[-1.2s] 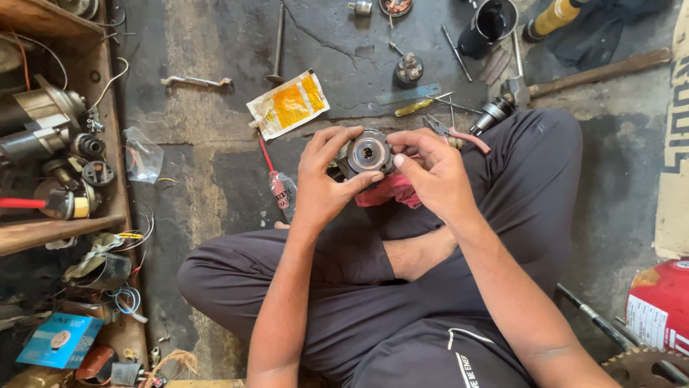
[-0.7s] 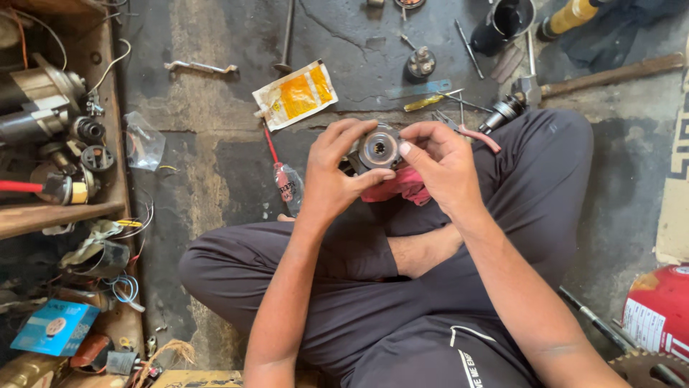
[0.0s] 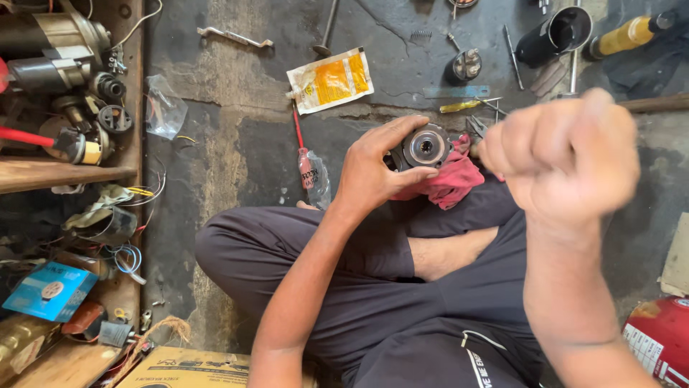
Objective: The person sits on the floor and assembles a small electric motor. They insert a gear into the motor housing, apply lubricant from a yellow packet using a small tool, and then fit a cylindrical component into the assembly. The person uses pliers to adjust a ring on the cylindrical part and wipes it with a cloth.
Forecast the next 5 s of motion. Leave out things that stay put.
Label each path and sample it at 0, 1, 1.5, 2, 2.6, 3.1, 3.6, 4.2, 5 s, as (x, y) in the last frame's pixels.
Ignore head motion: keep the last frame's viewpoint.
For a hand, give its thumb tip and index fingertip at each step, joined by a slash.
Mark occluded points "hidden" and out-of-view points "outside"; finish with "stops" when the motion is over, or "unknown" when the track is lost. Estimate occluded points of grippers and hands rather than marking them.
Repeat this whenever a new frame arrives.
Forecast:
round metal cover plate with center hole: (425, 148) (425, 157) (419, 154) (420, 149) (400, 176) (415, 185) (415, 188) (417, 197) (422, 196)
red-handled pliers: (478, 127) (478, 127) (478, 127) (478, 127) (488, 131) (507, 208) (456, 225) (463, 233) (465, 226)
left hand: (431, 174)/(421, 118) (436, 178)/(426, 122) (427, 176)/(416, 117) (424, 179)/(417, 120) (419, 205)/(393, 146) (419, 195)/(414, 167) (421, 194)/(415, 166) (434, 214)/(428, 187) (444, 209)/(432, 192)
right hand: (579, 111)/(558, 162) (492, 95)/(511, 145) (451, 127)/(465, 165) (481, 150)/(485, 151) (480, 140)/(497, 146) (504, 255)/(494, 216) (460, 257)/(439, 232) (441, 245)/(453, 228) (440, 219)/(453, 227)

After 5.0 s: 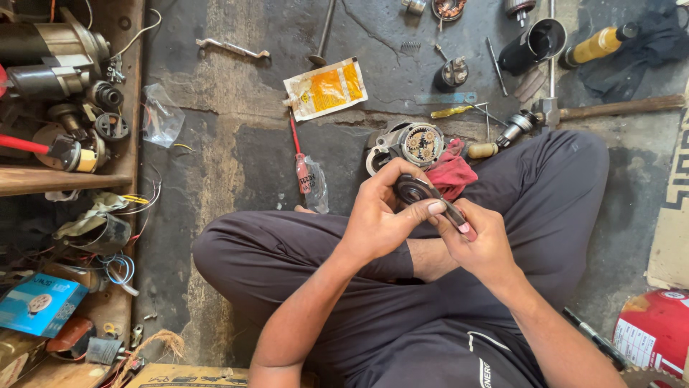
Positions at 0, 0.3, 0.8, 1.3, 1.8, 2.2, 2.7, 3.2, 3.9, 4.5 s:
round metal cover plate with center hole: (417, 192) (416, 187) (430, 197) (431, 203) (432, 209) (437, 217) (445, 223) (444, 214) (424, 148) (421, 144)
red-handled pliers: (459, 222) (456, 218) (501, 211) (484, 221) (479, 224) (486, 228) (489, 230) (487, 220) (485, 136) hidden
left hand: (438, 204)/(426, 188) (433, 199)/(418, 167) (434, 210)/(440, 194) (427, 212)/(437, 200) (432, 219)/(442, 208) (444, 237)/(446, 219) (451, 239)/(454, 220) (453, 228)/(453, 211) (423, 126)/(419, 127) (420, 117)/(418, 120)
right hand: (434, 217)/(447, 224) (432, 228)/(433, 222) (492, 226)/(483, 191) (480, 234)/(467, 201) (473, 238)/(460, 209) (481, 240)/(478, 217) (479, 233)/(488, 223) (485, 222)/(490, 213) (498, 154)/(501, 123) (425, 168)/(427, 116)

